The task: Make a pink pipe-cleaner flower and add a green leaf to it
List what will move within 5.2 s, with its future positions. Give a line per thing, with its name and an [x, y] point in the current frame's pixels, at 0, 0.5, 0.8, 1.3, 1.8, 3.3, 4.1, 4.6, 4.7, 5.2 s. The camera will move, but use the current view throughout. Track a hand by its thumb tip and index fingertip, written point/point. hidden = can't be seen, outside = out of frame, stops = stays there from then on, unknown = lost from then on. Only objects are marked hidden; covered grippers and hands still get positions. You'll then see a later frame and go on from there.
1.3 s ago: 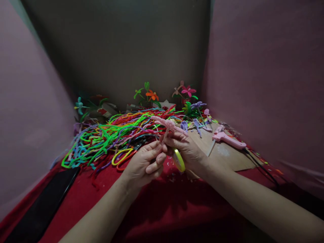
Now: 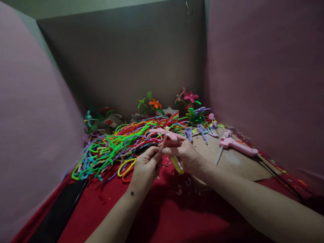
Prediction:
right hand: [164, 152]/[163, 146] [167, 151]/[164, 140] [166, 152]/[164, 139] [166, 151]/[164, 142] [167, 151]/[164, 138] [165, 155]/[164, 149] [166, 152]/[161, 136] [164, 152]/[162, 143] [164, 153]/[162, 146] [168, 149]/[164, 149]

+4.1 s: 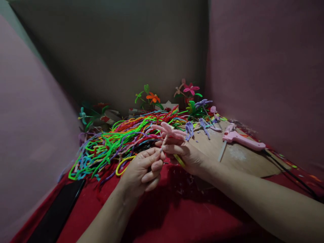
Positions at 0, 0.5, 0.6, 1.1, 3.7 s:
pink pipe-cleaner flower on wire stem: [167, 133] [168, 132] [168, 130] [167, 130] [172, 127]
yellow tape strip: [179, 160] [177, 161] [178, 161] [179, 158] [180, 152]
right hand: [165, 151]/[159, 132] [163, 150]/[160, 140] [163, 151]/[160, 143] [168, 147]/[164, 147] [168, 142]/[164, 141]

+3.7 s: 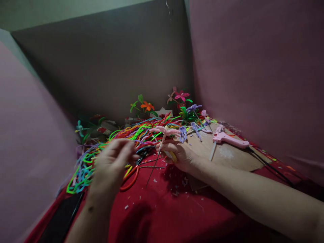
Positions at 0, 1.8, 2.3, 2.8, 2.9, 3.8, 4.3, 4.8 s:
yellow tape strip: [173, 157] [173, 157] [173, 154] [170, 159] [163, 149] [167, 159] [167, 159] hidden
right hand: [161, 147]/[158, 147] [162, 149]/[159, 148] [164, 145]/[163, 145] [158, 151]/[157, 149] [156, 154]/[155, 148] [159, 151]/[152, 149] [159, 150]/[154, 151] [156, 153]/[154, 150]

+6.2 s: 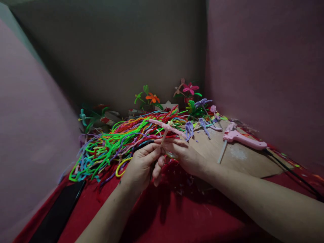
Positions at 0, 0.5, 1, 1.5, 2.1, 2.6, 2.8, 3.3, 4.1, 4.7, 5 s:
pink pipe-cleaner flower on wire stem: [167, 129] [167, 129] [168, 133] [165, 131] [170, 133] [166, 129] [168, 132] [164, 129] [169, 132] [164, 137] [166, 136]
left hand: [163, 148]/[165, 151] [166, 150]/[165, 153] [161, 152]/[164, 152] [161, 147]/[162, 150] [162, 151]/[163, 150] [163, 151]/[163, 153] [165, 152]/[166, 154] [162, 149]/[162, 153] [162, 149]/[162, 151] [158, 149]/[158, 155] [156, 149]/[155, 155]

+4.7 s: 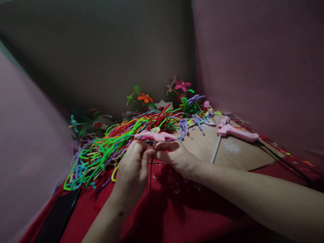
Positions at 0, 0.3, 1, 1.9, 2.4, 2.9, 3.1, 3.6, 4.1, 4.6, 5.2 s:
pink pipe-cleaner flower on wire stem: [155, 138] [157, 136] [156, 138] [160, 132] [158, 131] [154, 140] [157, 137] [162, 134] [158, 132] [160, 131] [157, 129]
left hand: [150, 150]/[150, 156] [147, 151]/[147, 157] [147, 151]/[147, 159] [156, 152]/[157, 156] [154, 154]/[154, 160] [151, 153]/[152, 153] [155, 153]/[152, 151] [151, 156]/[156, 155] [153, 151]/[154, 156] [158, 154]/[159, 157] [155, 152]/[155, 153]
right hand: [151, 155]/[152, 157] [153, 152]/[152, 152] [152, 155]/[153, 154] [152, 151]/[152, 152] [152, 150]/[151, 155] [151, 158]/[148, 159] [154, 155]/[154, 157] [152, 153]/[149, 140] [153, 151]/[151, 151] [156, 147]/[153, 149] [155, 148]/[149, 147]

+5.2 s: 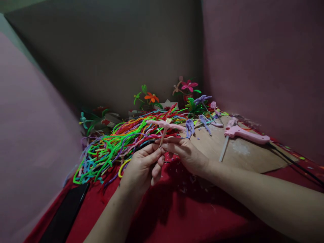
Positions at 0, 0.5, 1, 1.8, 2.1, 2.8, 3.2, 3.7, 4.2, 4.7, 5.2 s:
left hand: [164, 149]/[164, 151] [165, 151]/[164, 151] [161, 151]/[163, 152] [166, 152]/[167, 155] [163, 151]/[166, 152] [163, 150]/[164, 157] [163, 155]/[166, 152] [163, 149]/[163, 152] [163, 149]/[163, 155] [162, 150]/[165, 155] [162, 150]/[165, 158]
right hand: [164, 146]/[157, 144] [166, 146]/[163, 144] [162, 148]/[161, 150] [164, 146]/[161, 146] [163, 147]/[159, 145] [164, 146]/[159, 145] [164, 144]/[163, 146] [163, 146]/[157, 145] [162, 149]/[158, 149] [164, 148]/[160, 147] [163, 145]/[161, 148]

